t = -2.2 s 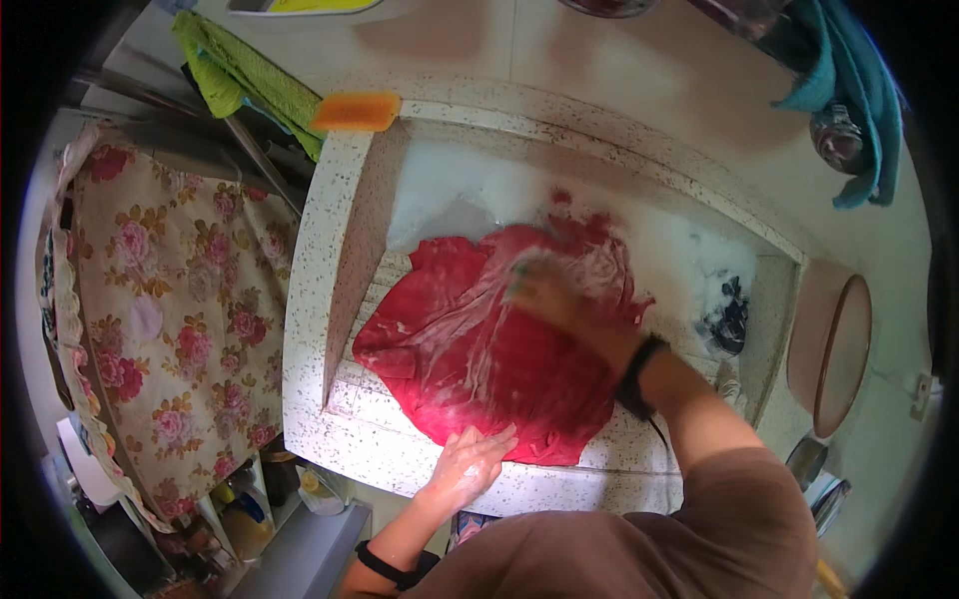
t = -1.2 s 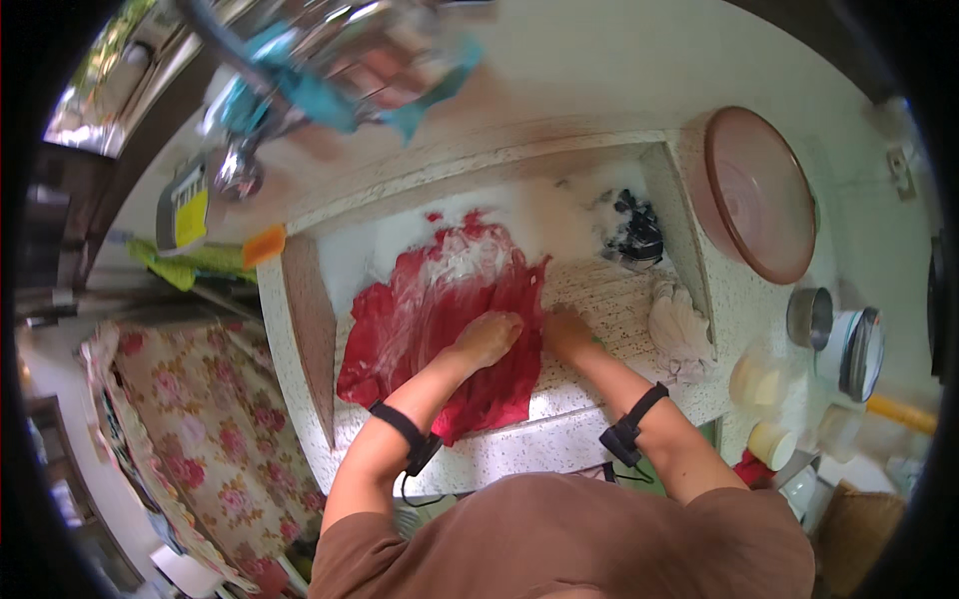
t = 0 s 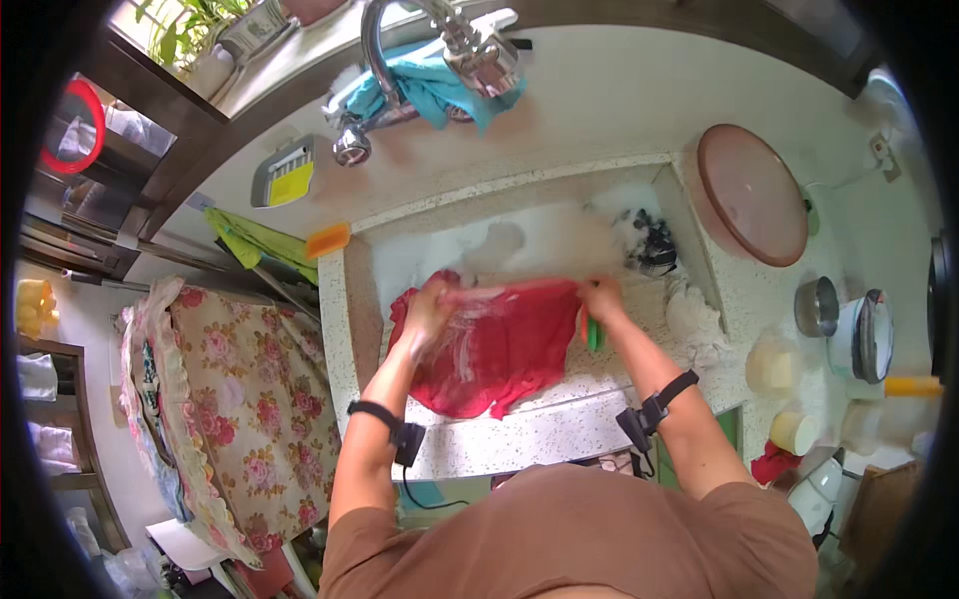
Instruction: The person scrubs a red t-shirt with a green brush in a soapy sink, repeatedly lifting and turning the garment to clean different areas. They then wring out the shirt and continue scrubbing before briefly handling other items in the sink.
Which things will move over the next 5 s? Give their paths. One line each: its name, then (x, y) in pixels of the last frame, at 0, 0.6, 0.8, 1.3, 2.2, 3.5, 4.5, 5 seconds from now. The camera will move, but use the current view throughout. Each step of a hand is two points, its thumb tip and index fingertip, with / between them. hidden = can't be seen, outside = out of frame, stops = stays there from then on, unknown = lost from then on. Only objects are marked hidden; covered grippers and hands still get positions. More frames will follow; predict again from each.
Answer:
red t-shirt: (487, 341) (561, 267) (527, 312) (515, 314) (502, 316) (496, 315) (509, 299) (509, 312)
green scrub brush: (595, 332) (643, 345) (654, 346) (670, 348) (560, 331) (530, 315) (623, 312) (624, 308)
left hand: (448, 306)/(447, 292) (470, 217)/(458, 217) (410, 311)/(406, 300) (494, 378)/(494, 368) (487, 433)/(484, 400) (492, 435)/(485, 397) (572, 319)/(581, 310) (591, 363)/(588, 350)
right hand: (575, 288)/(578, 286) (628, 285)/(632, 282) (510, 377)/(508, 367) (621, 346)/(621, 339) (546, 346)/(546, 327) (515, 330)/(513, 322) (616, 327)/(615, 307) (615, 329)/(614, 308)

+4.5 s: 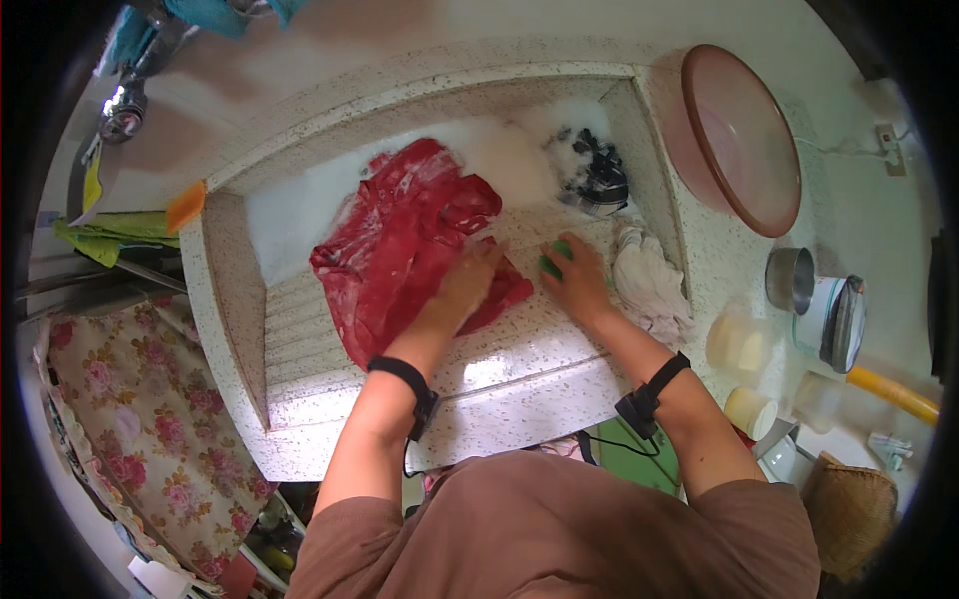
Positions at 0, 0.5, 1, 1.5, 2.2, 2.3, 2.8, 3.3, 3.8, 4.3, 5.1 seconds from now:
red t-shirt: (408, 247) (409, 263) (410, 262) (410, 263) (402, 257) (398, 262) (398, 240) (334, 244) (394, 246) (396, 272) (380, 282)
green scrub brush: (556, 258) (558, 254) (471, 250) (495, 210) (410, 343) (436, 313) (560, 213) (587, 209) (623, 203) (383, 377) (430, 255)
left hand: (491, 269)/(502, 257) (516, 325)/(512, 307) (533, 400)/(519, 349) (518, 330)/(512, 307) (409, 414)/(407, 411) (396, 418)/(395, 415) (387, 355)/(381, 340) (238, 289)/(249, 267) (317, 362)/(332, 343) (359, 415)/(370, 393) (367, 419)/(348, 420)
right hand: (548, 276)/(546, 251) (546, 280)/(545, 253) (469, 290)/(462, 268) (487, 225)/(490, 211) (431, 313)/(427, 297) (439, 298)/(439, 279) (510, 229)/(506, 215) (485, 130)/(484, 121) (551, 200)/(550, 183) (407, 359)/(395, 340) (417, 279)/(420, 266)

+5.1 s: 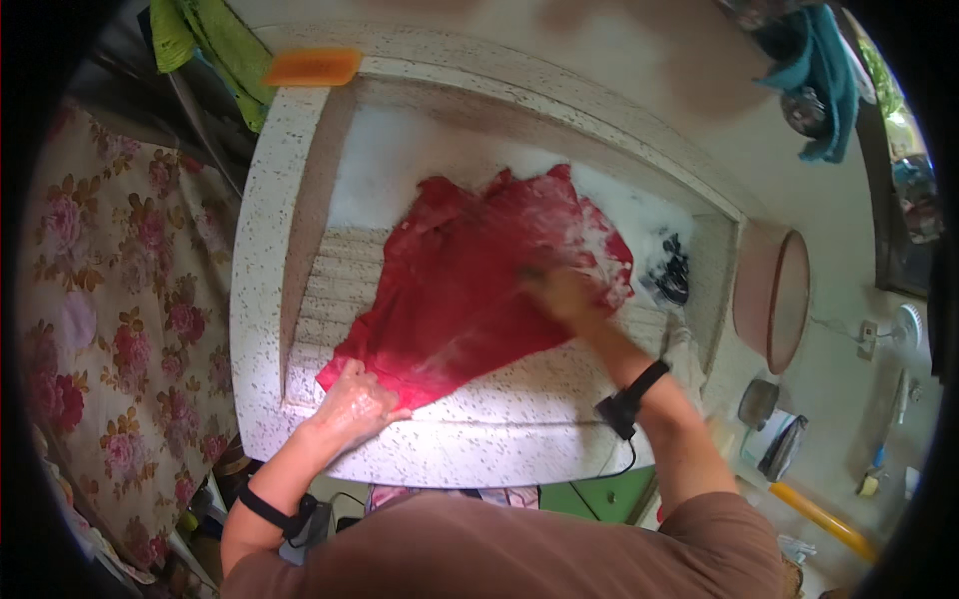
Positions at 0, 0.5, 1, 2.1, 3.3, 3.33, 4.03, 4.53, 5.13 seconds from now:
red t-shirt: (479, 282) (478, 276) (442, 294) (465, 292) (438, 298) (435, 297) (504, 304) (500, 300) (478, 317)
green scrub brush: (535, 279) (600, 273) (541, 297) (614, 286) (515, 248) (512, 240) (619, 270) (567, 251) (510, 296)
left hand: (406, 418)/(376, 411) (467, 376)/(484, 349) (349, 409)/(362, 395) (479, 375)/(486, 341) (473, 463)/(489, 438) (469, 460)/(484, 433) (507, 447)/(524, 426) (497, 434)/(529, 410) (482, 463)/(477, 460)
right hand: (514, 295)/(515, 283) (591, 284)/(598, 269) (517, 303)/(524, 289) (597, 292)/(602, 282) (490, 292)/(493, 278) (493, 273)/(498, 261) (593, 283)/(592, 273) (552, 271)/(550, 255) (503, 316)/(496, 300)

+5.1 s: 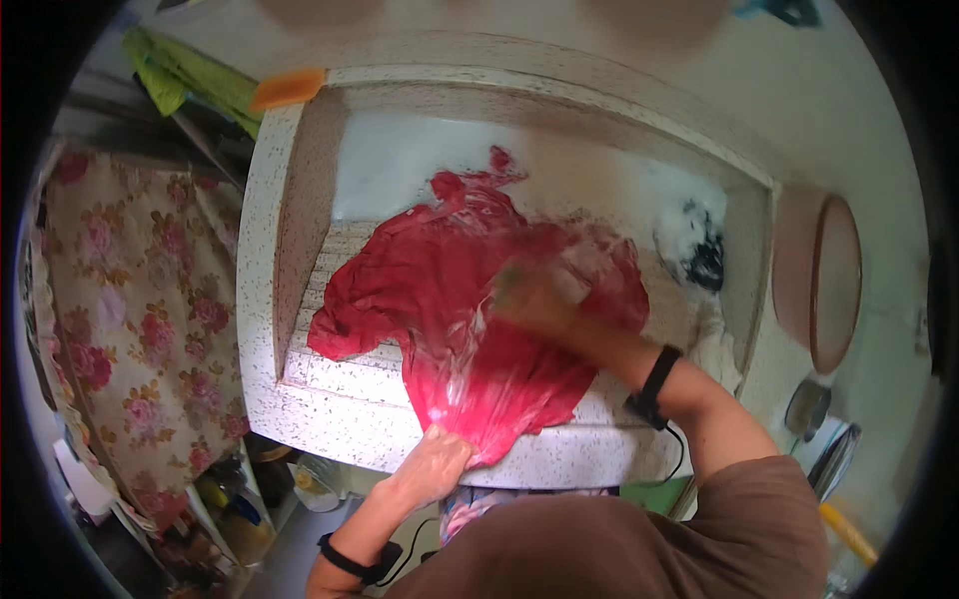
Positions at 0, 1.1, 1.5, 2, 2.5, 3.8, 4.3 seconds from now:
red t-shirt: (472, 307) (477, 294) (504, 286) (496, 320) (478, 333) (510, 322) (504, 324)
green scrub brush: (509, 285) (522, 262) (455, 344) (477, 328) (491, 237) (537, 295) (499, 238)
left hand: (472, 460)/(468, 456) (438, 401)/(449, 369) (441, 396)/(438, 378) (451, 446)/(444, 448) (449, 455)/(437, 461) (447, 339)/(451, 329) (443, 437)/(431, 439)
right hand: (503, 306)/(496, 290) (528, 274)/(525, 253) (470, 361)/(456, 327) (491, 334)/(480, 312) (472, 265)/(473, 251) (518, 319)/(514, 298) (480, 282)/(473, 261)

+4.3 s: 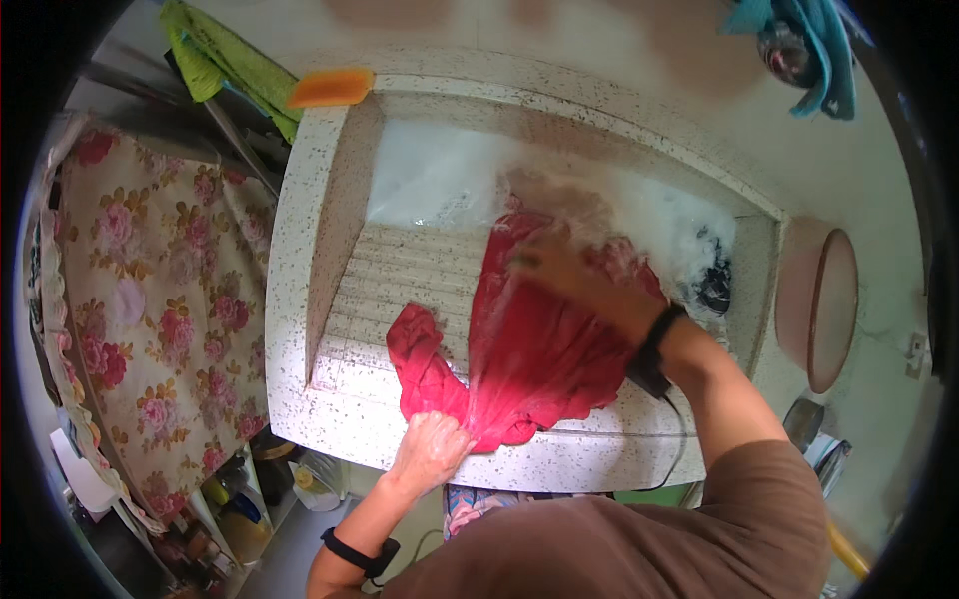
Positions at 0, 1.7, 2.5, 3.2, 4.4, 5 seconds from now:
red t-shirt: (532, 337) (524, 344) (518, 345) (533, 330) (515, 359) (510, 340)
green scrub brush: (527, 255) (542, 231) (447, 259) (484, 363) (523, 264) (608, 235)
left hand: (470, 442)/(459, 445) (473, 425)/(485, 406) (474, 428)/(487, 411) (475, 425)/(488, 404) (452, 447)/(437, 439) (413, 383)/(407, 359)
right hand: (508, 295)/(501, 274) (518, 258)/(520, 245) (462, 288)/(458, 269) (497, 298)/(499, 284) (540, 271)/(540, 261) (593, 238)/(593, 228)

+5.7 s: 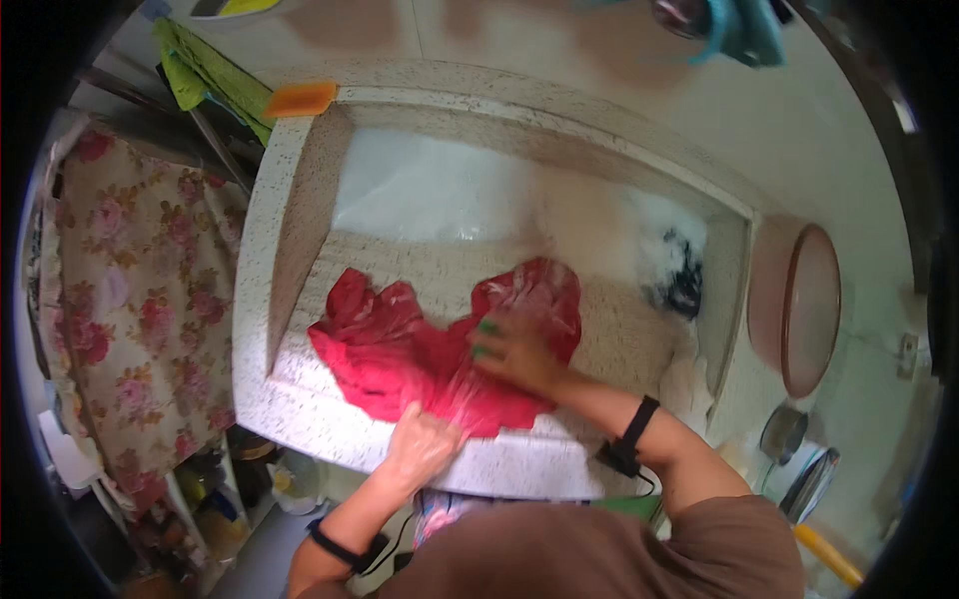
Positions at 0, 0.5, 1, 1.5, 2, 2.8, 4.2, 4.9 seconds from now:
red t-shirt: (450, 356) (445, 357) (446, 350) (473, 334) (503, 337) (521, 346) (505, 327) (519, 314)
green scrub brush: (487, 340) (509, 254) (579, 246) (628, 257) stops
left hand: (463, 431)/(443, 441) (449, 434)/(429, 442) (431, 427)/(412, 431) (441, 334)/(453, 296) (476, 373)/(472, 351) (481, 327)/(471, 325) (382, 339)/(377, 326) (526, 312)/(529, 300)
right hand: (478, 351)/(474, 326) (491, 287)/(490, 266) (553, 260)/(563, 247) (497, 288)/(516, 259) (521, 334)/(530, 292) (537, 342)/(530, 355) (599, 343)/(608, 326) (540, 397)/(536, 395)

